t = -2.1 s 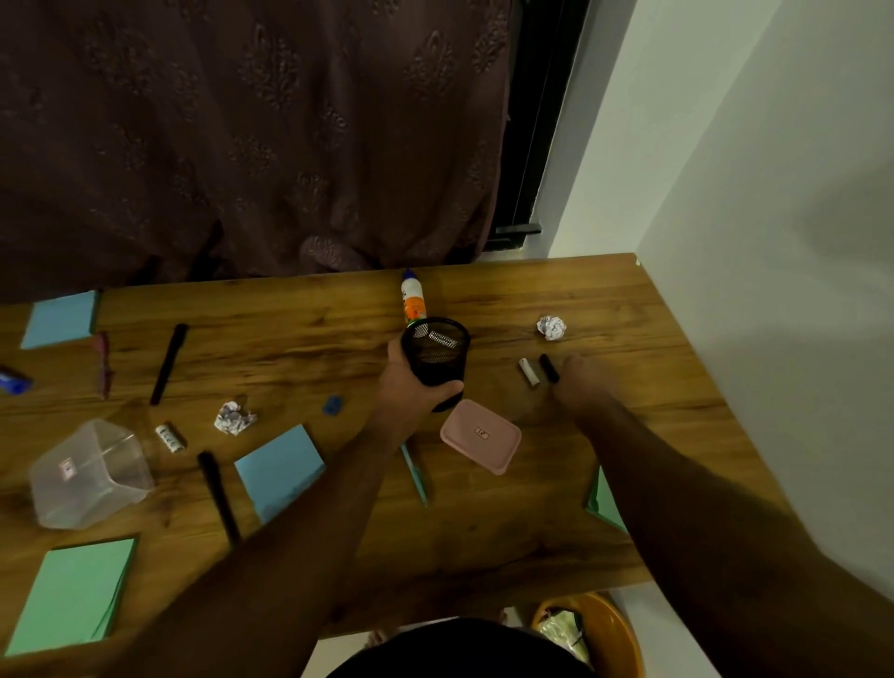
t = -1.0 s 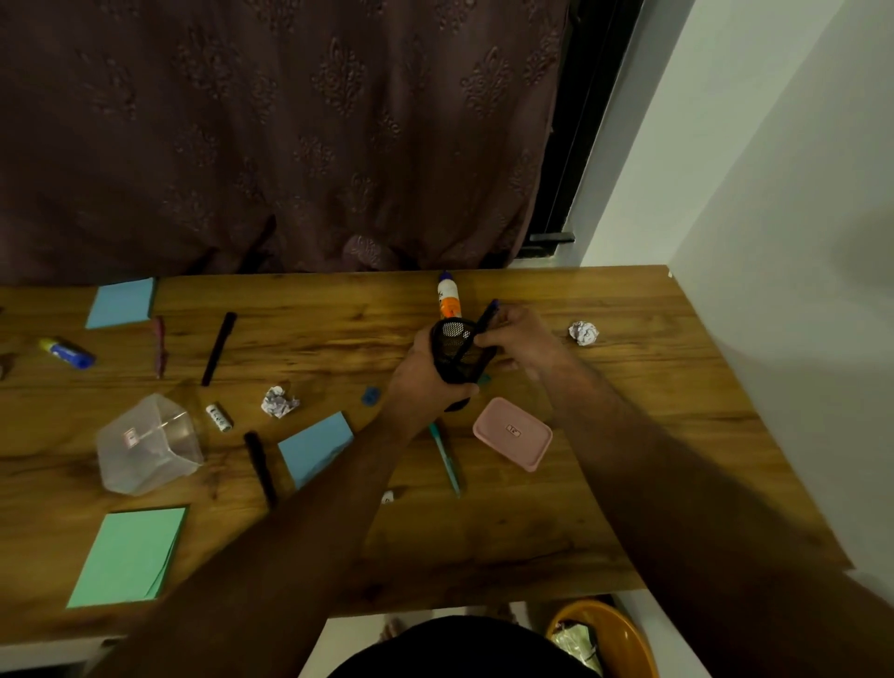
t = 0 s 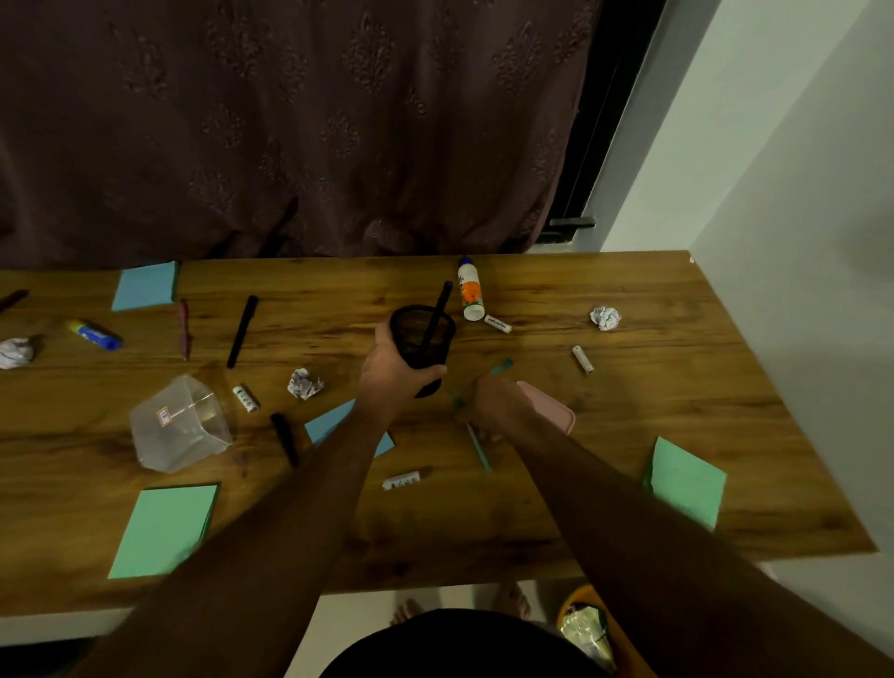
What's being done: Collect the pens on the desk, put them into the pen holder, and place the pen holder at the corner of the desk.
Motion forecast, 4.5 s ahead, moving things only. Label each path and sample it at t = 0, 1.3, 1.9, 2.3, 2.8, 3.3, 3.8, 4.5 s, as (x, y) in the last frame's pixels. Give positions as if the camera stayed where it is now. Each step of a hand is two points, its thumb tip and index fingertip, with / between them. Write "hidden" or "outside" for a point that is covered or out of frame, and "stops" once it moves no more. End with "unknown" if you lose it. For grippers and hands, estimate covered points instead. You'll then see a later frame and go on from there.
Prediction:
black mesh pen holder: (422, 344) (441, 342) (442, 338) (436, 334) (415, 331) (432, 333) (446, 354) (468, 332)
black pen: (436, 316) (461, 313) (464, 306) (456, 304) (428, 299) (447, 303) (463, 302) (484, 300)
teal pen: (474, 436) (492, 282) (467, 313) (459, 312) (433, 305) (452, 309) (470, 305) (495, 299)
teal pen cap: (500, 368) (500, 368) (500, 368) (500, 368) (500, 368) (449, 262) hidden hidden
left hand: (446, 370)/(394, 319) (466, 373)/(418, 317) (468, 366)/(419, 313) (462, 362)/(407, 309) (440, 358)/(386, 306) (457, 359)/(408, 308) (467, 377)/(431, 321) (492, 357)/(444, 306)
right hand: (459, 418)/(469, 419) (496, 269)/(500, 270) (467, 308)/(480, 308) (468, 304)/(482, 306) (508, 370)/(492, 358) (463, 272)/(464, 265) (451, 327)/(438, 332) (587, 327)/(587, 333)

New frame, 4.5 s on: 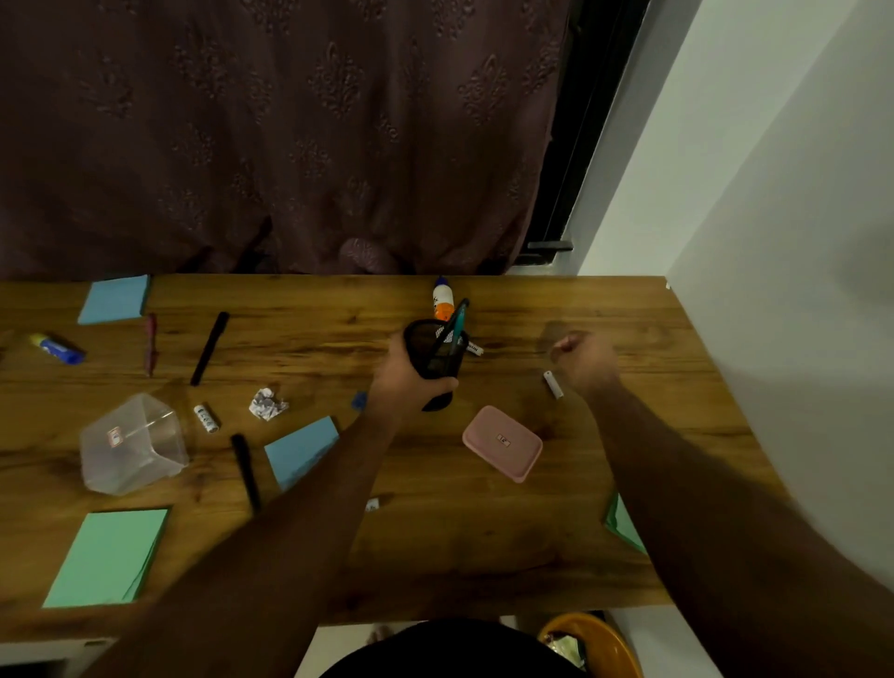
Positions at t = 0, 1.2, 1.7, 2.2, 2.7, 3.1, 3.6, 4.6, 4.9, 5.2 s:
black mesh pen holder: (434, 356) (225, 409) (198, 427) (165, 418) (104, 454) (103, 455) (75, 414) outside outside outside
black pen: (451, 324) (227, 368) (199, 376) (169, 385) (107, 410) (108, 414) hidden hidden hidden hidden
teal pen: (458, 326) (242, 366) (214, 372) (184, 378) (126, 403) (128, 407) (81, 383) (1, 343) (13, 338) (19, 346)
small blue cap: (359, 400) (352, 395) (128, 428) hidden hidden hidden hidden hidden hidden hidden
thick black pen: (246, 472) (246, 472) (246, 472) (246, 472) (248, 486) (207, 341) (41, 351) hidden hidden hidden
left hand: (457, 382)/(412, 330) (269, 427)/(200, 389) (232, 444)/(182, 392) (200, 444)/(138, 395) (154, 472)/(68, 435) (156, 473)/(66, 433) (120, 427)/(38, 391) (4, 405)/outside (19, 395)/outside (26, 401)/outside
right hand: (556, 353)/(555, 360) (354, 391)/(351, 387) (169, 409)/(157, 403) (182, 348)/(194, 356) (238, 486)/(257, 473) (189, 342)/(196, 362) (22, 376)/(36, 379) (185, 351)/(179, 364) (184, 341)/(207, 352) (176, 347)/(187, 360)

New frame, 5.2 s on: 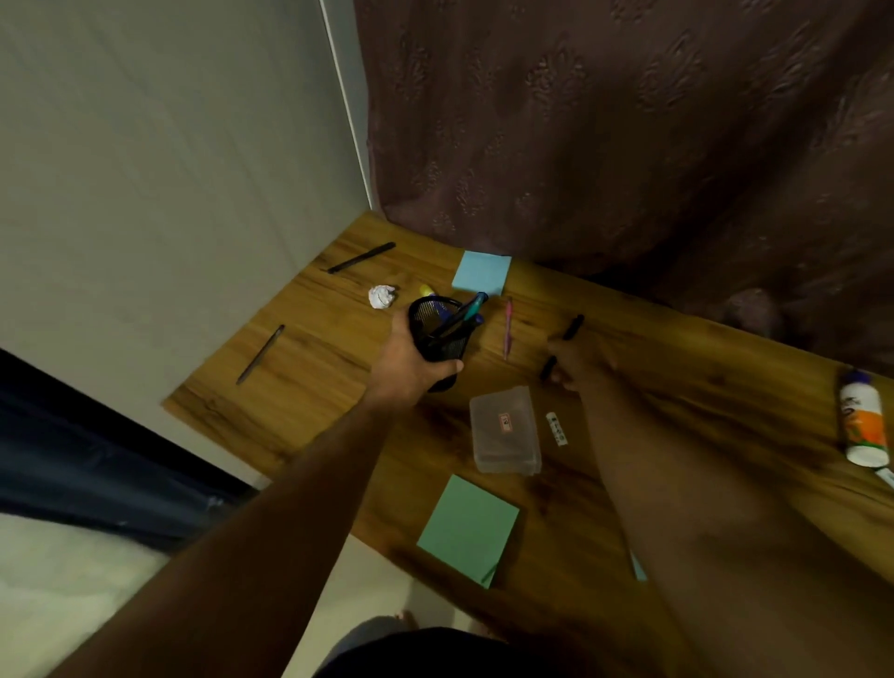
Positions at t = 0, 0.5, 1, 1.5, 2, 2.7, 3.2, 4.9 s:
black mesh pen holder: (439, 335) (440, 337) (422, 324) (411, 321) (410, 324) (414, 335) (391, 334) (212, 292)
dark pen with blue cap: (562, 348) (471, 256) (431, 290) (436, 298) (433, 300) (439, 308) (417, 305) (234, 266)
pink pen: (508, 327) (508, 327) (508, 327) (508, 327) (501, 322) (480, 223) (422, 305) (229, 281)
thin grey pen: (260, 354) (260, 354) (260, 354) (260, 354) (260, 354) (260, 354) (260, 354) (283, 333)
left hand: (462, 363)/(419, 305) (463, 363)/(417, 301) (439, 352)/(404, 291) (432, 348)/(393, 289) (433, 349)/(387, 292) (439, 359)/(394, 303) (412, 361)/(365, 302) (233, 315)/(197, 270)
right hand: (544, 343)/(550, 360) (455, 281)/(455, 275) (422, 292)/(431, 293) (498, 286)/(497, 297) (498, 344)/(504, 343) (476, 265)/(469, 256) (449, 288)/(437, 287) (261, 333)/(271, 347)

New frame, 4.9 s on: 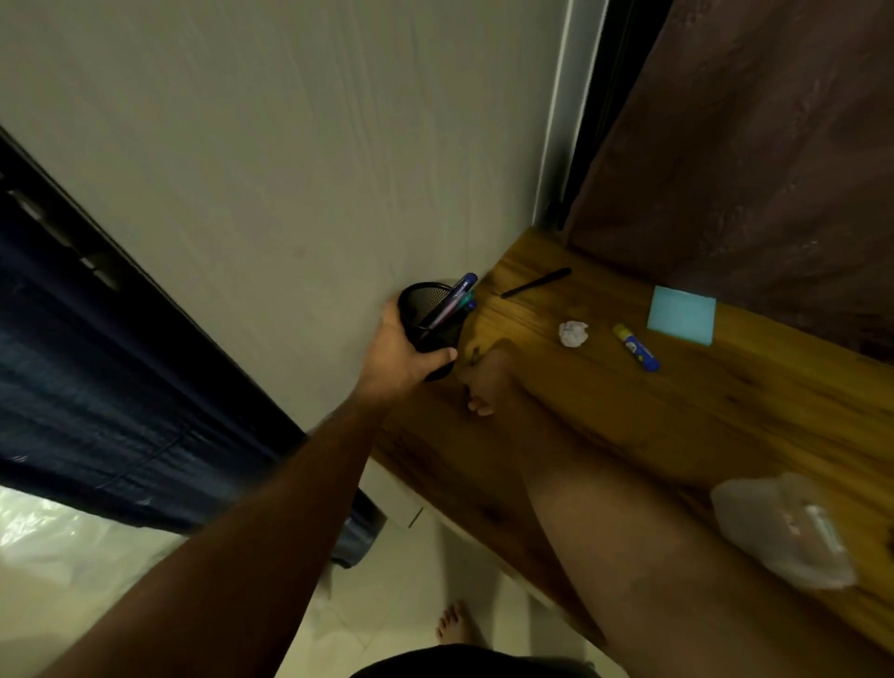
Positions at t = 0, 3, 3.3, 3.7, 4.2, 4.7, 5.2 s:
black mesh pen holder: (430, 324) (546, 324) (556, 329) (603, 335) outside outside outside
pink pen: (444, 312) (567, 306) (580, 311) hidden hidden hidden hidden
black pen: (536, 282) (573, 297) (578, 300) hidden hidden hidden hidden
left hand: (455, 354)/(413, 297) (570, 358)/(538, 289) (585, 363)/(548, 298) (636, 374)/(595, 301) outside outside outside

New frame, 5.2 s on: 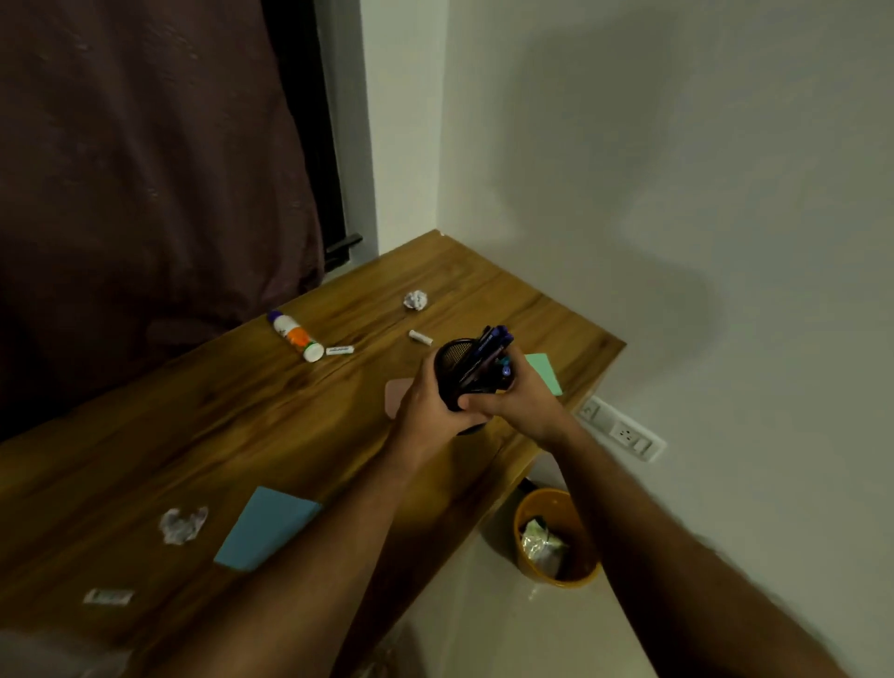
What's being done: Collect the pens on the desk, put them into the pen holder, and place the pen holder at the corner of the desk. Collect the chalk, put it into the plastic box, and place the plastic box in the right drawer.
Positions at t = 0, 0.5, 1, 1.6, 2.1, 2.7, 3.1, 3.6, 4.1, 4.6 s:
black mesh pen holder: (468, 377) (533, 354) (578, 328) (585, 325) (593, 326) (601, 326) stops
clear plastic box: (60, 669) (60, 669) (60, 669) (60, 669) (60, 669) (60, 669) (60, 669) (60, 669) (60, 669) (43, 661)
left hand: (489, 419)/(449, 350) (542, 371)/(526, 322) (592, 344)/(583, 301) (618, 335)/(583, 301) (615, 337)/(587, 301) (573, 326)/(565, 309) (463, 349)/(454, 342) (343, 411)/(334, 402) (52, 565)/outside (23, 616)/outside
right hand: (460, 402)/(476, 350) (529, 358)/(546, 319) (617, 310)/(610, 304) (625, 306)/(619, 297) (628, 318)/(628, 312) (591, 336)/(603, 356) (490, 360)/(512, 373) (386, 418)/(383, 413) (220, 524)/(222, 517) (163, 574)/(170, 563)

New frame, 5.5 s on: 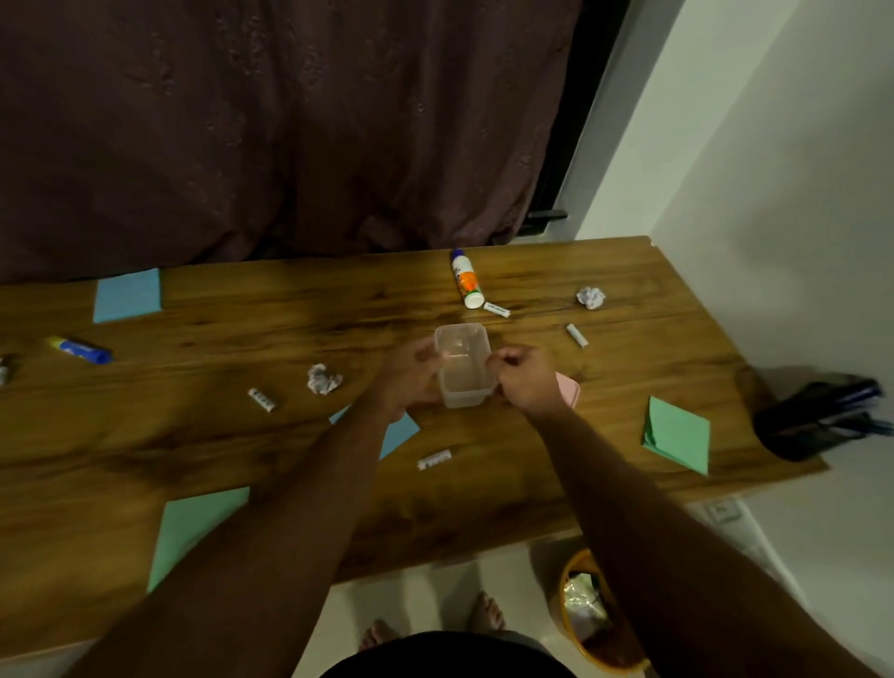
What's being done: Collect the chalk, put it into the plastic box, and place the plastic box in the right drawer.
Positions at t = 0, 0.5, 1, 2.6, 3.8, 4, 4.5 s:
pink plastic lid: (564, 390) (564, 390) (534, 369) hidden (514, 382) stops
white chalk piece: (434, 459) (434, 459) (434, 459) (454, 338) (453, 361) stops
white chalk piece: (261, 400) (261, 400) (261, 400) (261, 400) (257, 370) (327, 340) hidden
white chalk piece: (496, 309) (496, 309) (496, 309) hidden hidden hidden (463, 341)
left hand: (448, 351)/(446, 336) (448, 348)/(442, 337) (444, 343)/(442, 344) (347, 349)/(354, 351) (266, 368)/(269, 385) (332, 336)/(337, 343) (436, 319)/(436, 325)
right hand: (487, 358)/(481, 362) (523, 343)/(524, 360) (524, 384)/(555, 360) (454, 340)/(455, 335) (469, 315)/(477, 315) (425, 321)/(426, 317) (467, 342)/(466, 340)

